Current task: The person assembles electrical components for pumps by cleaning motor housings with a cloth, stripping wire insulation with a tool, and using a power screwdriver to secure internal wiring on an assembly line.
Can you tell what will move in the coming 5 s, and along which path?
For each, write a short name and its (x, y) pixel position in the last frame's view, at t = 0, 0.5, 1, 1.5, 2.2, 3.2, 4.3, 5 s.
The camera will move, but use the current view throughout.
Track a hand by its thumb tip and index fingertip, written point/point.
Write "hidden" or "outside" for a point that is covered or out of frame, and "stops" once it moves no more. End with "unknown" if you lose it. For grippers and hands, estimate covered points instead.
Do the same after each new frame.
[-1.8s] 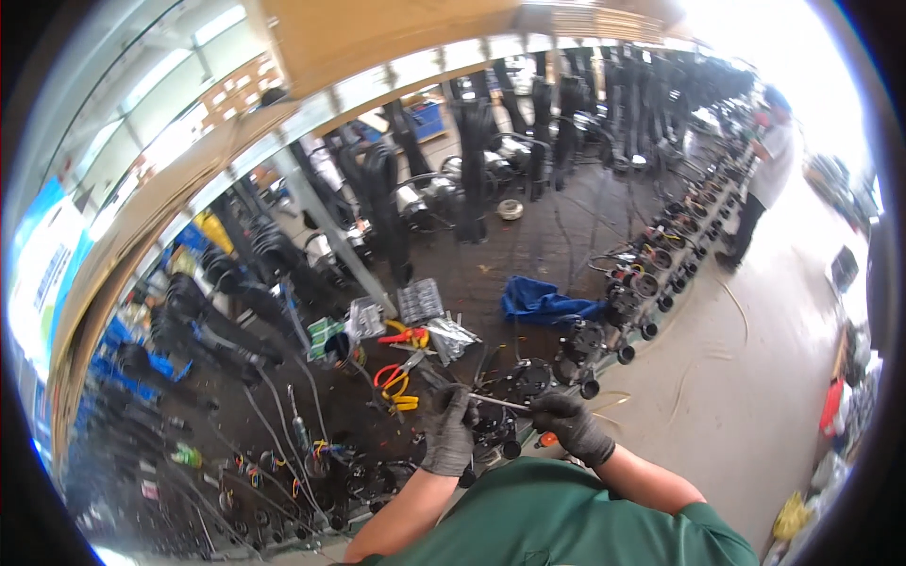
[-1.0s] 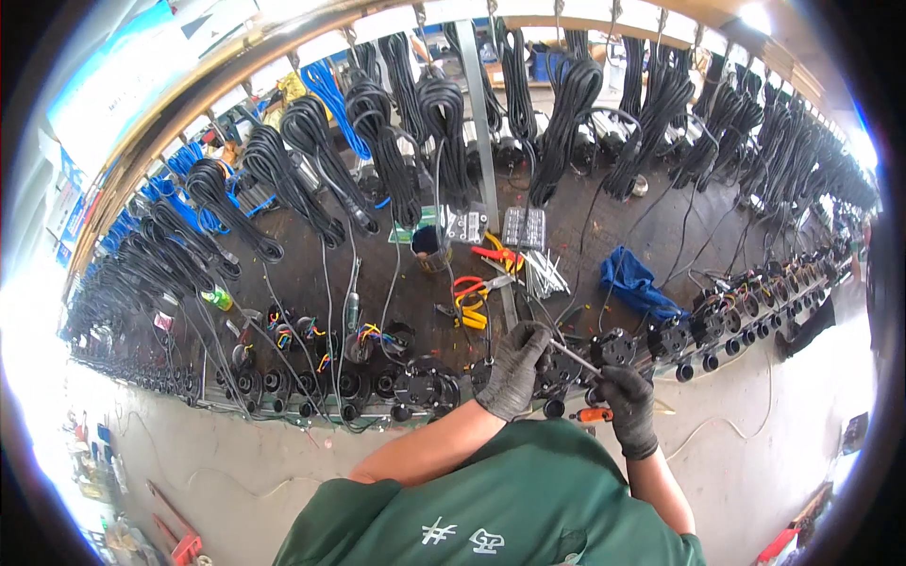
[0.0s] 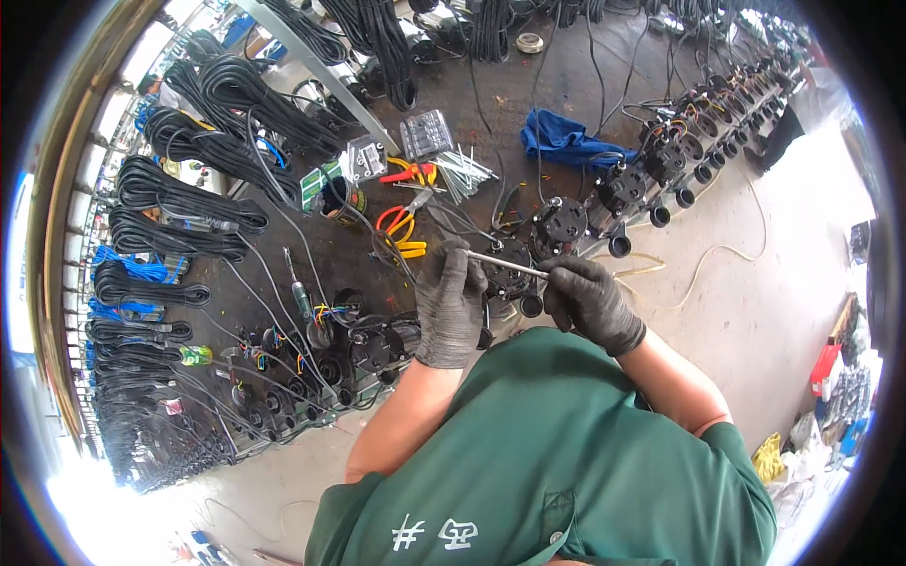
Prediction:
long metal screwdriver bit: (505, 265) (501, 262) (509, 238) hidden hidden hidden hidden hidden
orange pneumatic screwdriver: hidden hidden (574, 295) (616, 293) (621, 157) (571, 146) (534, 162) (577, 145)
left hand: (459, 251)/(467, 250) (475, 251)/(482, 247) (491, 226)/(495, 222) (515, 223)/(520, 225) (525, 227)/(525, 222) (539, 228)/(540, 224) (525, 234)/(527, 223) (428, 368)/(428, 364)
right hand: (558, 273)/(541, 271) (566, 282)/(552, 294) (562, 307)/(569, 302) (594, 303)/(600, 286) (566, 190)/(559, 127) (512, 188)/(512, 153) (501, 212)/(499, 182) (524, 191)/(518, 165)

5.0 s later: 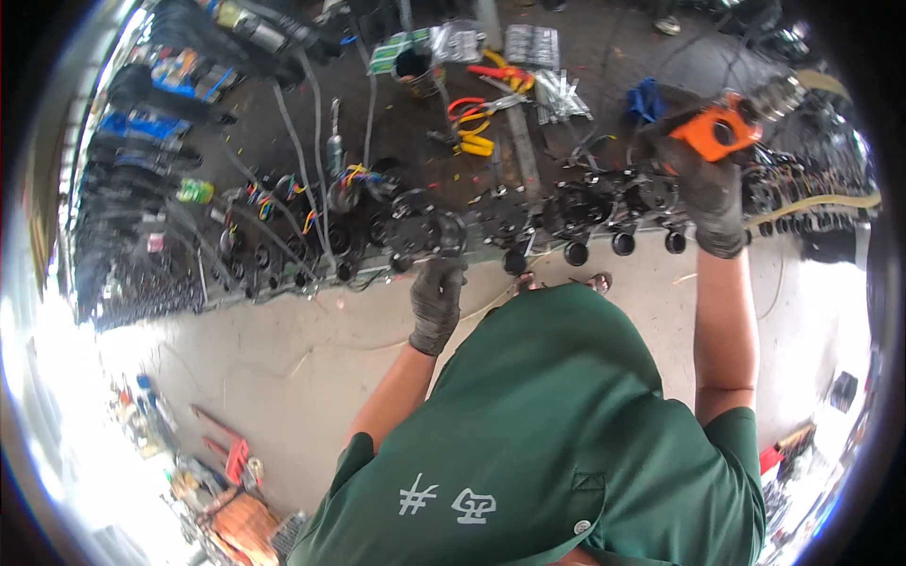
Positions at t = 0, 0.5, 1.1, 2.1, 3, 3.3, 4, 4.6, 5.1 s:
long metal screwdriver bit: hidden hidden (509, 322) hidden (341, 252) (326, 229) hidden hidden hidden
orange pneumatic screwdriver: (715, 132) (731, 139) (642, 311) (436, 215) (370, 221) (349, 178) (360, 152) (363, 139) (343, 129)
steel pump with black cap and base: (422, 228) (422, 228) (416, 225) (419, 231) (362, 246) (381, 236) (377, 238) (348, 253) (354, 272)
left hand: (457, 272)/(458, 267) (461, 297)/(464, 290) (478, 239)/(477, 232) (488, 253)/(487, 249) (418, 222)/(420, 210) (428, 222)/(431, 212) (430, 220)/(431, 214) (429, 229)/(431, 199) (421, 223)/(410, 194)
right hand: (665, 141)/(664, 115) (695, 159)/(686, 105) (588, 311)/(590, 242) (391, 219)/(404, 191) (354, 236)/(356, 165) (327, 191)/(333, 136) (338, 180)/(347, 147) (352, 162)/(352, 148) (328, 142)/(332, 140)

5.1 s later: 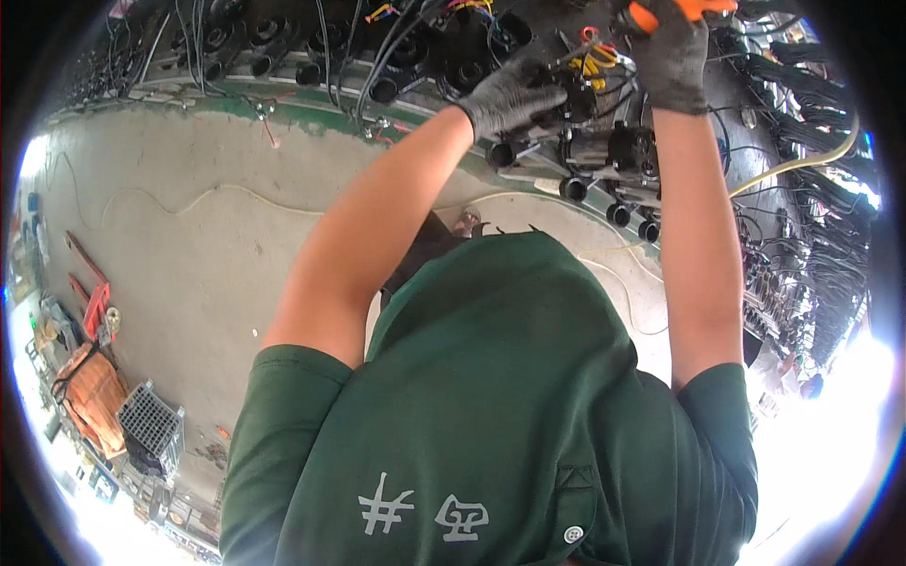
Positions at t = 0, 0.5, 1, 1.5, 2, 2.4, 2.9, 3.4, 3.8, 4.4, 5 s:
long metal screwdriver bit: hidden (623, 100) (599, 142) (597, 127) (549, 106) (546, 111) (546, 111) (617, 113) (658, 152) hidden hidden
orange pneumatic screwdriver: (682, 8) (786, 109) (719, 118) (716, 103) (688, 49) (610, 68) (619, 71) (774, 124) hidden hidden hidden
steel pump with black cap and base: (555, 102) (548, 142) (547, 132) (547, 130) (548, 121) (554, 123) (555, 129) (567, 134) (610, 148) (554, 99) (533, 88)
left hand: (564, 103)/(554, 69) (520, 82)/(523, 77) (501, 122)/(496, 112) (506, 121)/(500, 114) (498, 116)/(492, 111) (501, 117)/(494, 113) (505, 122)/(493, 113) (546, 128)/(500, 100) (540, 171)/(536, 161) (550, 137)/(552, 128) (549, 135)/(553, 126)
right hand: outside (769, 96)/(744, 59) (680, 115)/(670, 78) (683, 104)/(667, 72) (638, 37)/(616, 36) (608, 33)/(601, 20) (611, 26)/(610, 15) (748, 93)/(755, 77) (738, 114)/(749, 108) (721, 105)/(738, 100) (670, 70)/(688, 57)

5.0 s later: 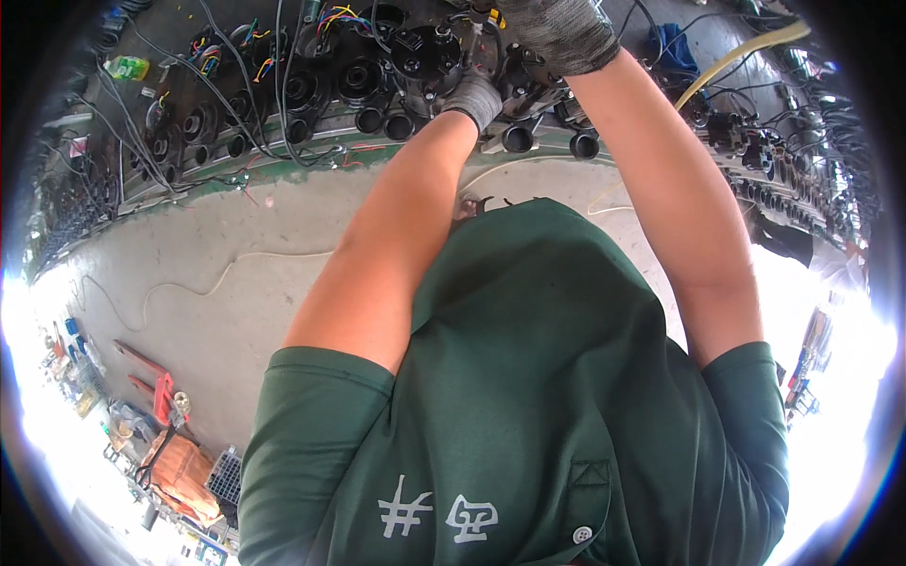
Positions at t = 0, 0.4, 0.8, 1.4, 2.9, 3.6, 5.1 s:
long metal screwdriver bit: hidden hidden hidden (591, 116) (579, 126) (572, 125) (569, 127)
orange pneumatic screwdriver: hidden hidden hidden (678, 71) (684, 80) (669, 77) (650, 87)
steel pump with black cap and base: (428, 61) (427, 61) (416, 63) (427, 82) (467, 63) (415, 30) (399, 34)
left hand: (484, 96)/(486, 86) (483, 98)/(485, 90) (479, 90)/(479, 83) (375, 137)/(377, 109) (482, 41)/(471, 23) outside outside
right hand: outside outside outside (664, 65)/(650, 57) (662, 77)/(652, 69) (664, 66)/(657, 57) (660, 61)/(652, 57)

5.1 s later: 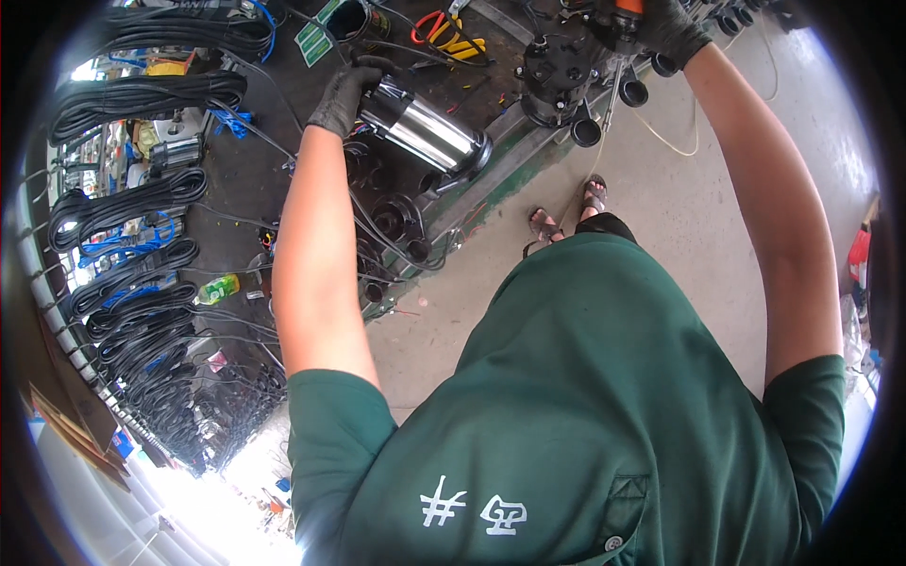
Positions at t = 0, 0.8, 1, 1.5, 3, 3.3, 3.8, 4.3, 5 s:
long metal screwdriver bit: (612, 99) (620, 88) (622, 87) (622, 89) (693, 41) (688, 48) (626, 59) (608, 49) (577, 34)
orange pneumatic screwdriver: (628, 8) outside outside outside hidden hidden outside outside hidden
steel pump with black cap and base: (419, 127) (446, 114) (446, 115) (450, 115) (467, 155) stops
left hand: (378, 71)/(391, 67) (377, 73)/(379, 74) (370, 76)/(380, 75) (383, 71)/(391, 73) (429, 118)/(409, 120) (615, 142)/(615, 131) (597, 104)/(593, 97) (600, 106)/(594, 99) (537, 129)/(529, 122)

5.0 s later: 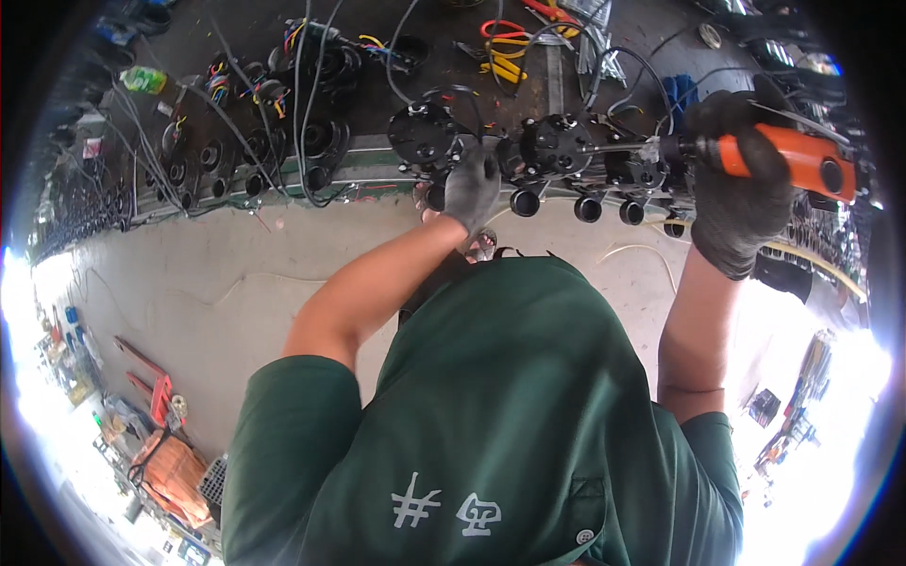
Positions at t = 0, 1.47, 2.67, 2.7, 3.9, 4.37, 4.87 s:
long metal screwdriver bit: (612, 147) (529, 109) (546, 167) (547, 165) (528, 182) (541, 179) (547, 172)
orange pneumatic screwdriver: (787, 160) (634, 37) (712, 123) (709, 122) (655, 109) (635, 111) (619, 105)
steel pump with black cap and base: (552, 149) (563, 141) (553, 140) (553, 140) (543, 138) (537, 137) (535, 141)
left hand: (495, 169)/(494, 159) (522, 149)/(518, 138) (519, 173)/(506, 164) (519, 174)/(506, 164) (515, 181)/(508, 176) (532, 207)/(539, 203) (526, 207)/(535, 199)
right hand: (758, 151)/(749, 79) (587, 40)/(583, 12) (665, 119)/(653, 62) (664, 119)/(651, 64) (598, 116)/(614, 84) (588, 105)/(604, 81) (655, 87)/(586, 62)

